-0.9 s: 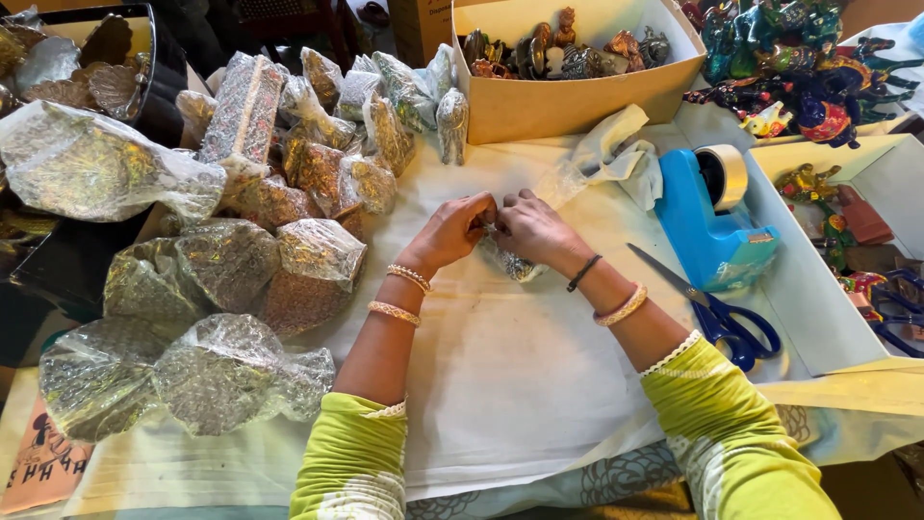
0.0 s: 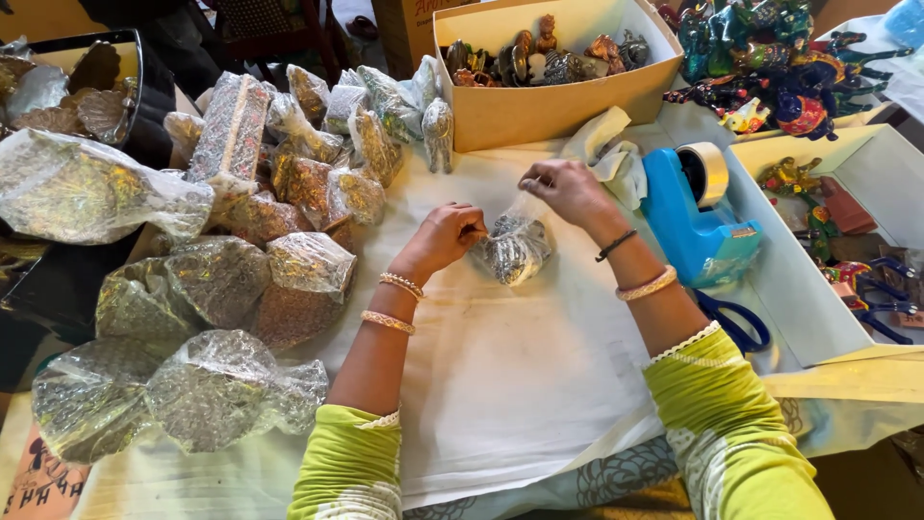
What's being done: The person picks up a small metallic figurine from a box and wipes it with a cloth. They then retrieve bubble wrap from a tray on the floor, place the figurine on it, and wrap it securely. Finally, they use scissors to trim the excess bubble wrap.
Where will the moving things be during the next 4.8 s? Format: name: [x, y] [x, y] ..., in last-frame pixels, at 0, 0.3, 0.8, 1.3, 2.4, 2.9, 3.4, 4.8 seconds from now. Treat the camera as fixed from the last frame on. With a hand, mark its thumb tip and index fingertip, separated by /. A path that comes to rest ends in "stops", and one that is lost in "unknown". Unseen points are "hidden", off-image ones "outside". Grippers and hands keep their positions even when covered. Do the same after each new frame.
blue-handled scissors: [710, 311] [710, 311] [710, 311] [710, 311] [689, 325] [656, 285] [607, 256] [598, 251]
left hand: [481, 235]/[478, 230] [502, 230]/[491, 215] [512, 227]/[489, 199] [522, 225]/[507, 217] [564, 194]/[571, 184] [574, 198]/[577, 186] [576, 201]/[577, 190] [574, 200]/[576, 194]
right hand: [521, 187]/[525, 186] [540, 175]/[554, 156] [518, 203]/[518, 187] [567, 140]/[571, 130] [712, 366]/[707, 306] [652, 326]/[672, 292] [603, 295]/[629, 261] [590, 282]/[618, 257]

